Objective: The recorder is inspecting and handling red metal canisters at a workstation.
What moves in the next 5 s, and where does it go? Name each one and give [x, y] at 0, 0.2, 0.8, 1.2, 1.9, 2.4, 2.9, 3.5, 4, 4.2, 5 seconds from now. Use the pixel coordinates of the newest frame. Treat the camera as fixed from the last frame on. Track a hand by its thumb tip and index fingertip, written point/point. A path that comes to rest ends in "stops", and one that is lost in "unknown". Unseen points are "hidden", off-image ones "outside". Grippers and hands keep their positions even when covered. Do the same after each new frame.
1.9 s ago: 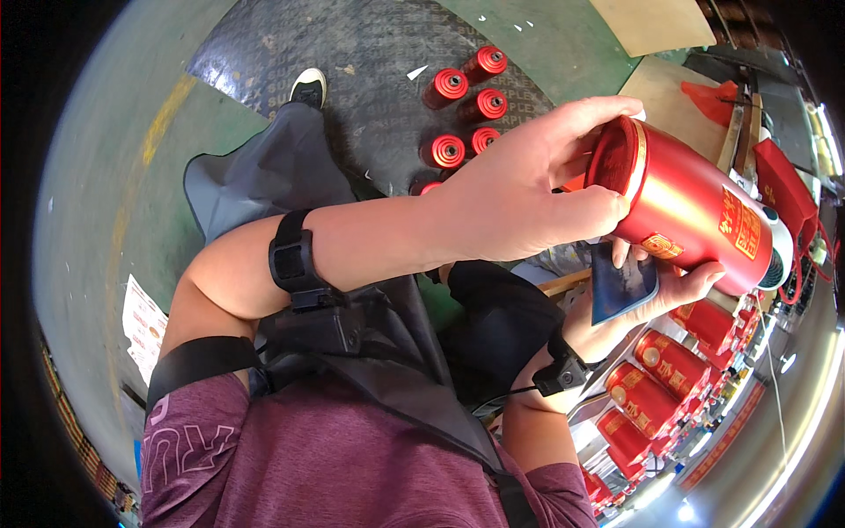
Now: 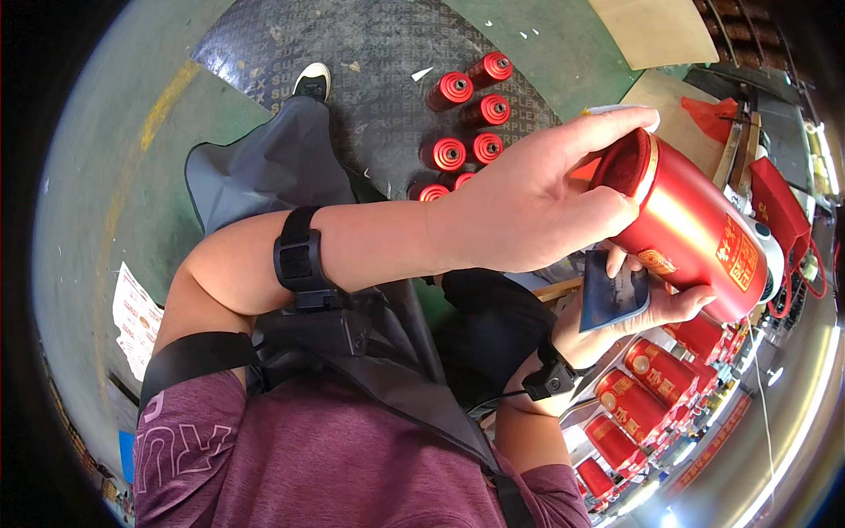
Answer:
left hand: [623, 209]/[645, 129] [621, 211]/[646, 132] [620, 211]/[648, 135] [621, 206]/[647, 133] [634, 217]/[650, 150] stops
right hand: [700, 293]/[703, 233] [707, 297]/[693, 228] [710, 301]/[688, 225] [709, 308]/[691, 226] unknown

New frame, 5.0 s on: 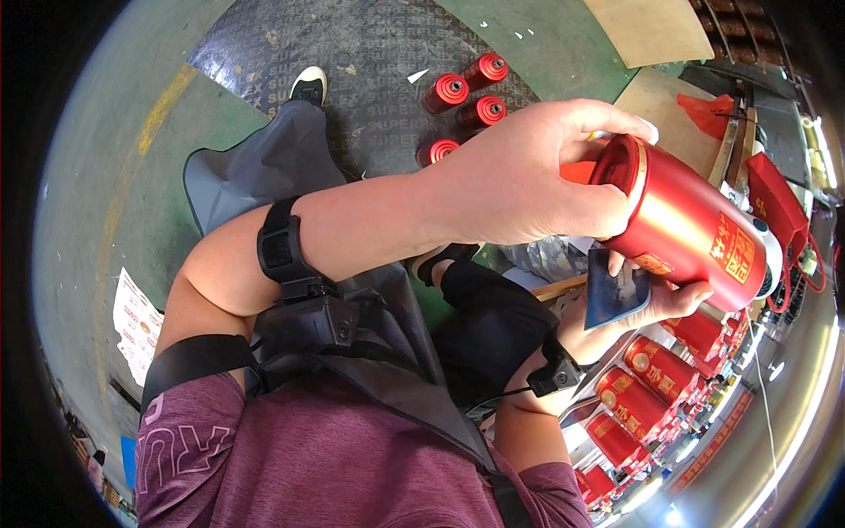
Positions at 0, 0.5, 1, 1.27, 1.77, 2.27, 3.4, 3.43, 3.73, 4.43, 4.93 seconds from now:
red metal canister with gold lettering: [681, 220] [681, 221] [686, 230] [686, 229] [685, 229] [685, 231] [686, 238] stops
left hand: [627, 212]/[646, 145] [632, 218]/[648, 149] [631, 223]/[653, 146] [632, 222]/[652, 149] [626, 217]/[653, 147] [624, 215]/[653, 147] [625, 234]/[654, 151] [624, 234]/[654, 153] [627, 230]/[665, 155] [631, 224]/[666, 155] [636, 227]/[665, 157]
right hand: [710, 293]/[685, 219] [709, 293]/[689, 224] [713, 302]/[689, 221] [708, 307]/[691, 225] [707, 307]/[689, 223] [707, 307]/[686, 224] [706, 316]/[687, 229] [706, 316]/[687, 229] [704, 332]/[691, 233] [703, 332]/[688, 235] [709, 321]/[692, 226]

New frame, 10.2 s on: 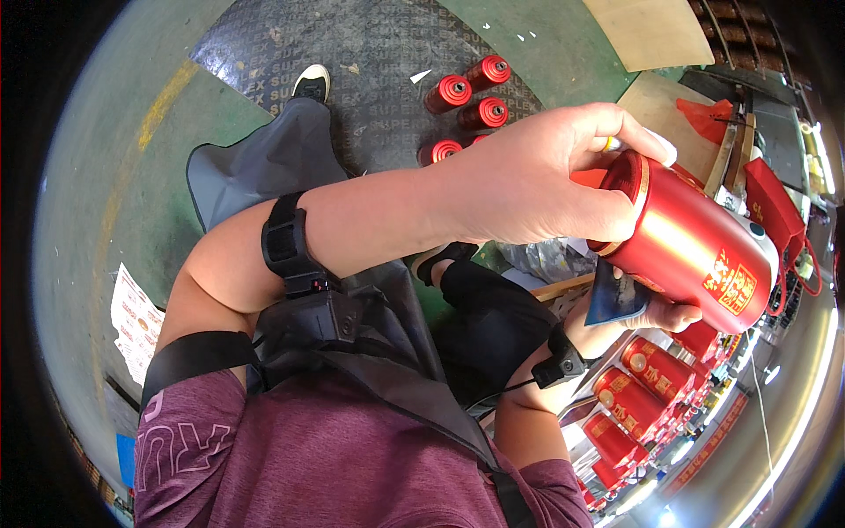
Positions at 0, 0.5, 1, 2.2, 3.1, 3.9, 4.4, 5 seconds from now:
red metal canister with gold lettering: [683, 240] [682, 238] [683, 231] [684, 233] [677, 224] [679, 226] [679, 225] [674, 218]
left hand: [631, 223]/[657, 165] [634, 223]/[656, 164] [632, 234]/[651, 160] [634, 233]/[653, 162] [611, 207]/[642, 159] [612, 219]/[643, 161] [610, 217]/[640, 159] [611, 216]/[637, 156]
right hand: [703, 321]/[690, 228] [704, 316]/[690, 228] [703, 304]/[686, 223] [709, 303]/[691, 227] [718, 284]/[699, 236] [720, 281]/[698, 237] [727, 281]/[701, 241] [722, 266]/[695, 234]

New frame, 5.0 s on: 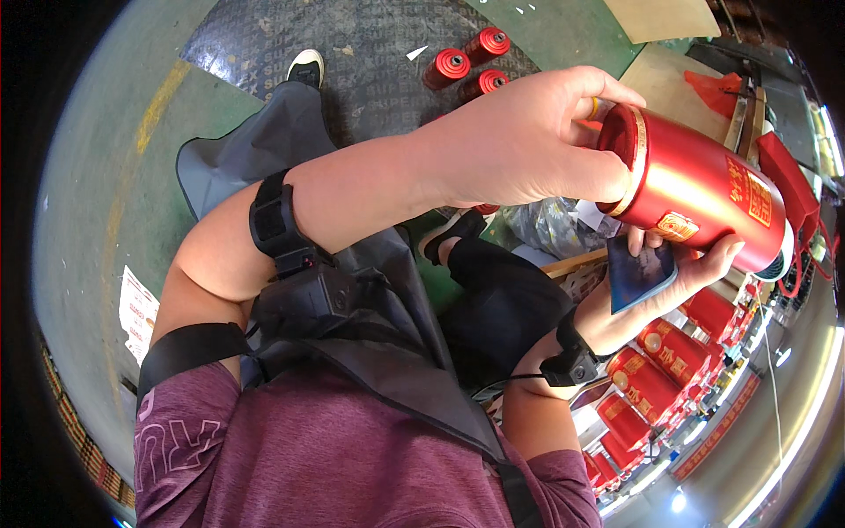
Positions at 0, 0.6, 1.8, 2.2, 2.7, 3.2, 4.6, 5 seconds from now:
red metal canister with gold lettering: [691, 186] [687, 182] [684, 179] [682, 177] [677, 173] stops
left hand: [620, 183]/[645, 116] [622, 184]/[642, 118] [625, 184]/[634, 121] [629, 183]/[630, 123] [629, 180]/[629, 121] [628, 179]/[629, 123] [613, 178]/[631, 114] [615, 180]/[631, 112]
right hand: [743, 241]/[713, 206] [742, 237]/[708, 207] [737, 231]/[704, 206] [738, 228]/[705, 201] [738, 224]/[706, 198] [737, 227]/[705, 200] [735, 217]/[700, 192] [735, 221]/[701, 193]

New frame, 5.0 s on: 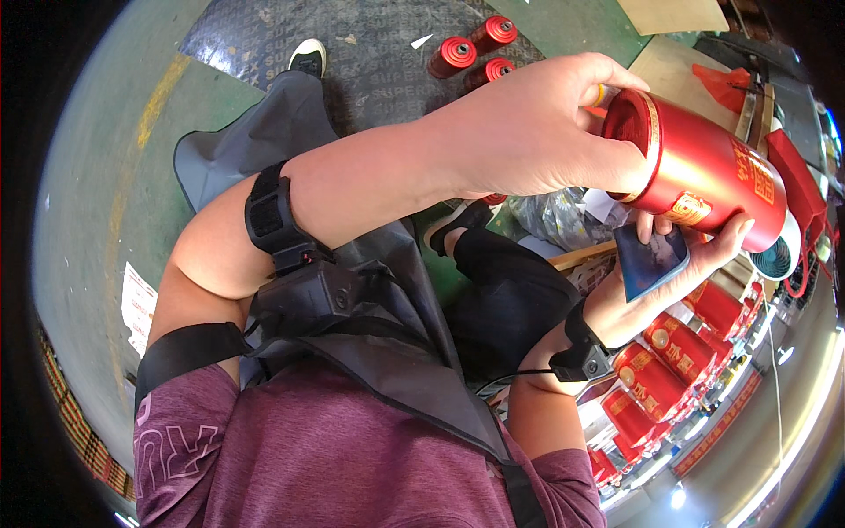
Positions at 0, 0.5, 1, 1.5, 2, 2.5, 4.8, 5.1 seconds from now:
left hand: [632, 175]/[648, 105] [631, 169]/[650, 103] [631, 166]/[649, 106] [629, 161]/[647, 106] [628, 169]/[648, 107] [628, 169]/[648, 106] [653, 179]/[649, 109] [644, 176]/[641, 111]

